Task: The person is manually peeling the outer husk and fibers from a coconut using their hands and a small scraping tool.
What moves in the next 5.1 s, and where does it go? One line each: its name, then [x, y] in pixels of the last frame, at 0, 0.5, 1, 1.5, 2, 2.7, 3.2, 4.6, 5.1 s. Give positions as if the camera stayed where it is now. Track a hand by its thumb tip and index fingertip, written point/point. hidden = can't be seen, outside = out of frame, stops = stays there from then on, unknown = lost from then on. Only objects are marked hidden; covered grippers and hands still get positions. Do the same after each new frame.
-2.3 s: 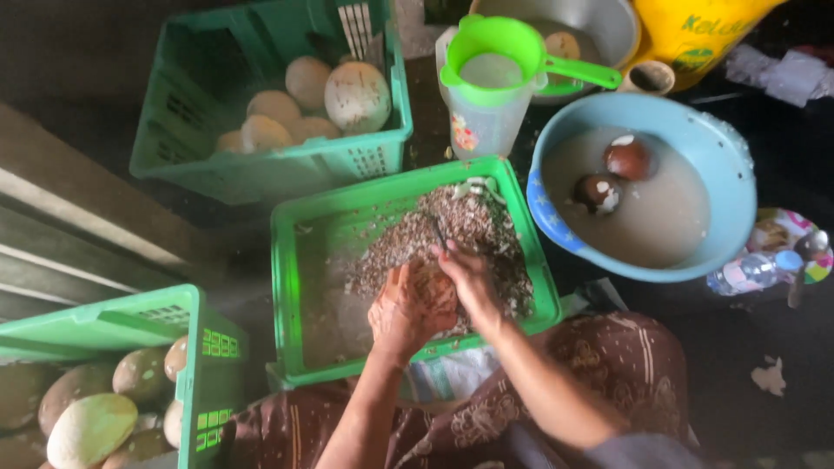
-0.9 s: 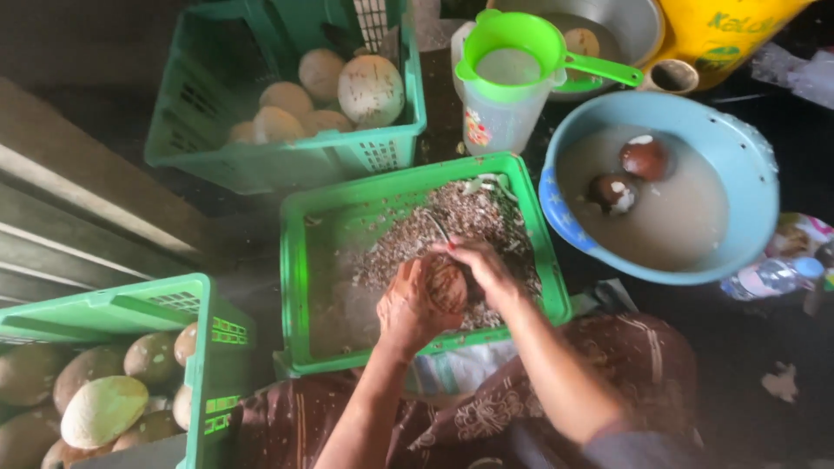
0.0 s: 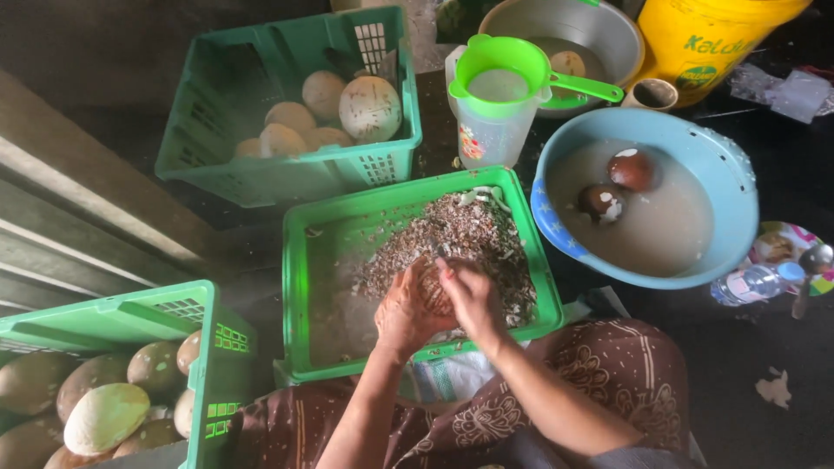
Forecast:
small metal scraping tool: [435, 255] [408, 287] [405, 273] [429, 257] [429, 274] [437, 237] [434, 242] [434, 255] [435, 231]
left hand: [458, 324]/[425, 260] [444, 307]/[431, 268] [451, 312]/[429, 266] [455, 328]/[431, 262] [442, 309]/[427, 255] [452, 326]/[430, 262] stops
right hand: [440, 274]/[432, 268] [416, 303]/[407, 282] [415, 283]/[407, 265] [427, 264]/[423, 261] [424, 287]/[423, 280] [437, 252]/[432, 255] [439, 256]/[435, 259] [434, 262]/[427, 263] [431, 242]/[426, 244]

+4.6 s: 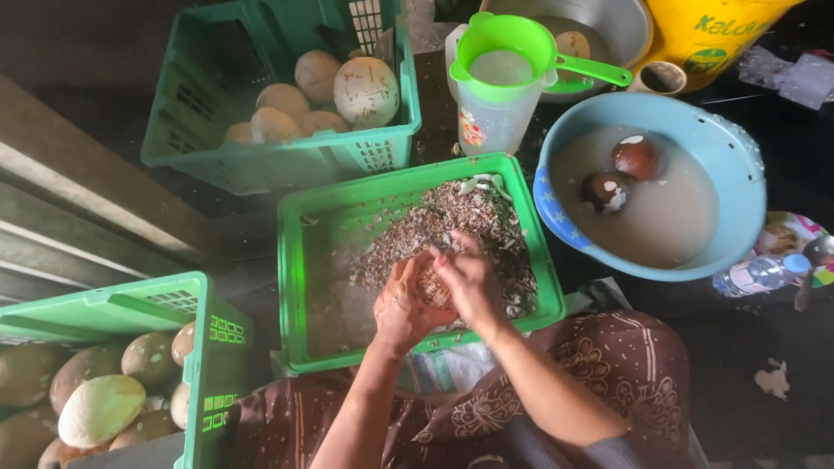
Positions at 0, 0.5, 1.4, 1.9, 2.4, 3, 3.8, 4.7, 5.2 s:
small brown and white coconut: [433, 287] [436, 281] [417, 278] [417, 281] [436, 287] [418, 279] [419, 279] [436, 285] [433, 281]
small metal scraping tool: [434, 250] [435, 226] [398, 285] [402, 276] [433, 245] [408, 277] [395, 265] [442, 241] [431, 240]
left hand: [456, 316]/[436, 253] [452, 317]/[428, 252] [446, 301]/[422, 249] [450, 300]/[419, 254] [453, 321]/[427, 252] [440, 301]/[425, 248] [448, 308]/[423, 251] [452, 319]/[429, 252] [452, 309]/[428, 247]
right hand: [434, 258]/[427, 259] [432, 237]/[426, 239] [414, 293]/[409, 278] [410, 283]/[407, 269] [425, 253]/[428, 265] [421, 283]/[415, 271] [410, 278]/[408, 258] [435, 253]/[429, 250] [427, 252]/[426, 245]

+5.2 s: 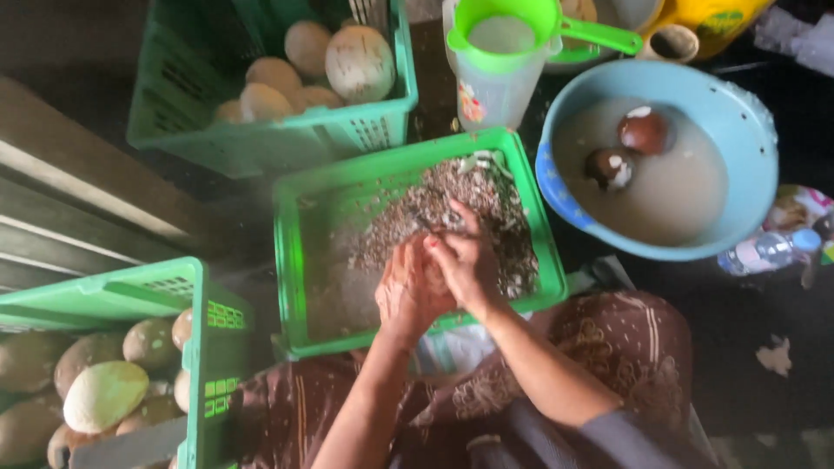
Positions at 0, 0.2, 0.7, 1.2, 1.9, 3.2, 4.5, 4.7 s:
small metal scraping tool: [427, 228] [415, 230] [448, 212] [442, 231] [444, 217] [399, 263] [441, 232] [414, 238]
right hand: [424, 241]/[423, 234] [425, 247]/[420, 234] [448, 231]/[439, 244] [426, 249]/[422, 245] [437, 233]/[430, 222] [412, 276]/[408, 257] [433, 249]/[429, 252] [423, 255]/[420, 243]

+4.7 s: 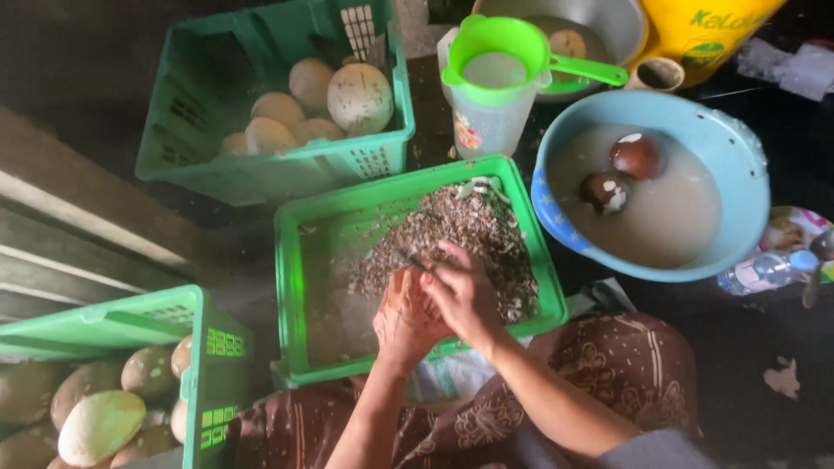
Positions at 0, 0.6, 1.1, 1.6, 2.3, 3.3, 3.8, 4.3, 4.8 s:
small metal scraping tool: [413, 262] [432, 260] [422, 266] [437, 244] [430, 234] [439, 249] [454, 239] [444, 238] [415, 257]
right hand: [422, 278]/[419, 266] [419, 271]/[422, 274] [429, 282]/[426, 284] [437, 258]/[429, 252] [429, 251]/[432, 252] [433, 258]/[431, 259] [455, 248]/[444, 248] [446, 249]/[437, 253] [429, 273]/[426, 262]

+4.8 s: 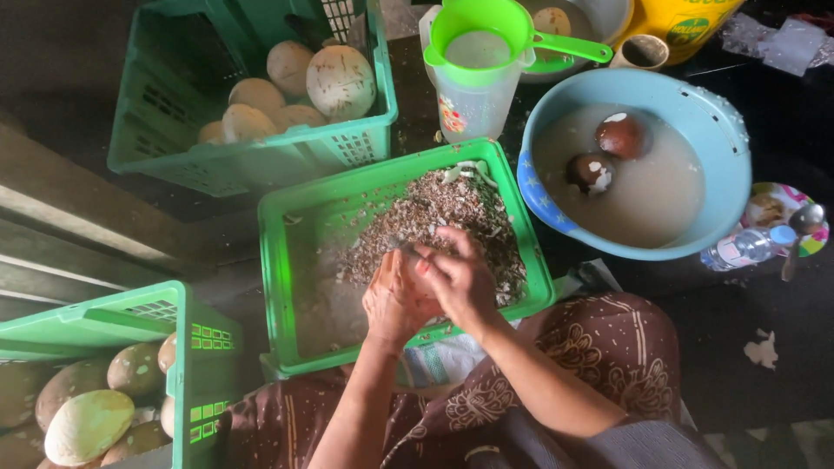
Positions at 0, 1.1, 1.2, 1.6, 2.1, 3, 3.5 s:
small metal scraping tool: [405, 248] [420, 222] [433, 224] [442, 235] [397, 259] [400, 244] [433, 233]
left hand: [448, 308]/[405, 250] [455, 304]/[411, 246] [448, 315]/[416, 250] [452, 303]/[412, 254] [442, 290]/[418, 253] [434, 292]/[414, 248] [450, 308]/[417, 249]
right hand: [420, 263]/[416, 253] [423, 239]/[427, 241] [444, 240]/[434, 249] [441, 248]/[435, 244] [411, 271]/[407, 259] [409, 263]/[409, 253] [429, 245]/[425, 245]

